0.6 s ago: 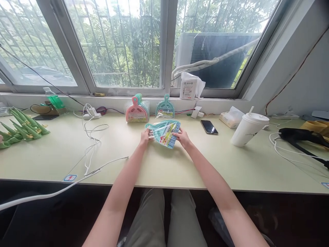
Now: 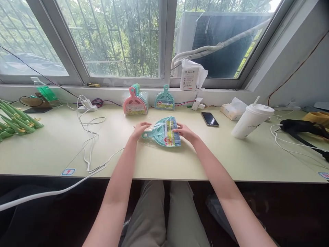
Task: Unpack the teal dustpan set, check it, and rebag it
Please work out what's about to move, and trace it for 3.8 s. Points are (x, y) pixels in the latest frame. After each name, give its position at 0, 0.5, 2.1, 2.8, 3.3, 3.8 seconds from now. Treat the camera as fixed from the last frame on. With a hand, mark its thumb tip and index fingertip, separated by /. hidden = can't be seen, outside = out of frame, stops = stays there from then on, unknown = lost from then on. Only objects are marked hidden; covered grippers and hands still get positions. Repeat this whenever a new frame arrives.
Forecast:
teal dustpan: (163, 132) (180, 120) (157, 127) (171, 137) (159, 130) (159, 129)
small teal hand brush: (163, 132) (179, 119) (156, 125) (169, 131) (192, 132) (191, 133)
colorful paper label: (169, 132) (182, 123) (212, 133) stops
clear plastic bag: (153, 133) (122, 127) stops
left hand: (150, 125)/(150, 124) (141, 118)/(140, 116) (149, 121)/(150, 124) (164, 124)/(166, 127) (146, 125)/(148, 127) (146, 127)/(147, 128)
right hand: (173, 131)/(171, 124) (184, 124)/(186, 120) (192, 122)/(192, 119) (171, 125)/(171, 128) (194, 124)/(193, 124) (190, 128)/(192, 127)

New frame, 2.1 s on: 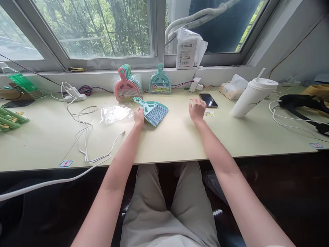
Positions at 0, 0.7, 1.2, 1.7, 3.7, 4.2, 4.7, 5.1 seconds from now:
teal dustpan: (153, 112) (168, 121) (155, 115) (155, 114) (147, 109) (149, 108) (150, 107) (151, 105)
small teal hand brush: (152, 110) (165, 115) (190, 115) (189, 116) (146, 108) (148, 107) (149, 106) (151, 104)
colorful paper label: (209, 114) (209, 114) (209, 114) (209, 114) (202, 113) (168, 112) (158, 109) (160, 108)
left hand: (143, 106)/(145, 109) (160, 107)/(162, 111) (141, 111)/(143, 113) (141, 112)/(142, 113) (142, 110)/(141, 106) (139, 103)/(143, 104) unknown
right hand: (189, 104)/(189, 100) (167, 108)/(167, 112) (192, 105)/(190, 106) (187, 111)/(189, 110) (178, 107)/(179, 103) (166, 114)/(166, 113) (151, 114)/(155, 106) (154, 111)/(157, 106)

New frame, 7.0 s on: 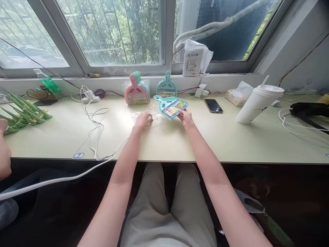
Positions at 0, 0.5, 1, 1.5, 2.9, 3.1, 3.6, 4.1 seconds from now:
teal dustpan: (171, 107) (166, 117) (158, 116) (162, 113) (169, 98) (168, 98) (166, 98) (169, 101)
small teal hand brush: (170, 106) (165, 116) (157, 116) (161, 112) (169, 98) (168, 98) (166, 98) (169, 101)
colorful paper label: (176, 109) (172, 116) (162, 116) (166, 113) (173, 106) (172, 107) (170, 106) (172, 109)
clear plastic bag: (147, 119) (140, 117) (141, 102) (138, 106) (168, 94) (168, 93) (165, 94) (169, 99)
left hand: (152, 119)/(152, 117) (140, 114)/(141, 115) (144, 108)/(145, 108) (143, 110)/(144, 111) (167, 112)/(170, 108) (160, 105)/(166, 104) (163, 107)/(164, 105) (165, 111)/(164, 107)
right hand: (178, 110)/(179, 107) (176, 116)/(174, 112) (165, 115)/(166, 111) (169, 112)/(170, 109) (175, 107)/(175, 105) (174, 107)/(176, 105) (172, 108)/(174, 104) (183, 103)/(179, 105)

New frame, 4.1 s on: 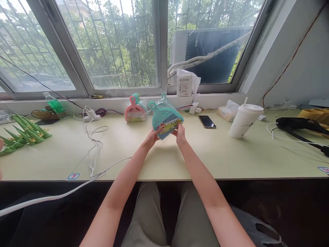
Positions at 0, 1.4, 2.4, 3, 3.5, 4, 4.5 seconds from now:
teal dustpan: (166, 119) (164, 118) (165, 118) (157, 125) (161, 128) (166, 128) (170, 126)
small teal hand brush: (166, 119) (164, 117) (164, 118) (156, 124) (160, 127) (166, 127) (170, 125)
colorful paper label: (169, 127) (168, 124) (168, 125) (159, 129) (162, 132) (167, 134) (172, 131)
clear plastic bag: (164, 119) (164, 118) (165, 120) (156, 126) (160, 128) (166, 129) (170, 127)
left hand: (162, 129)/(162, 125) (159, 126)/(160, 123) (160, 127)/(159, 123) (152, 130)/(152, 128) (155, 133)/(156, 132) (160, 133)/(160, 131) (166, 136)/(159, 122)
right hand: (179, 121)/(175, 123) (169, 124)/(171, 122) (169, 125)/(171, 123) (181, 131)/(177, 122) (176, 128)/(174, 128) (177, 128)/(177, 123) (182, 128)/(183, 124)

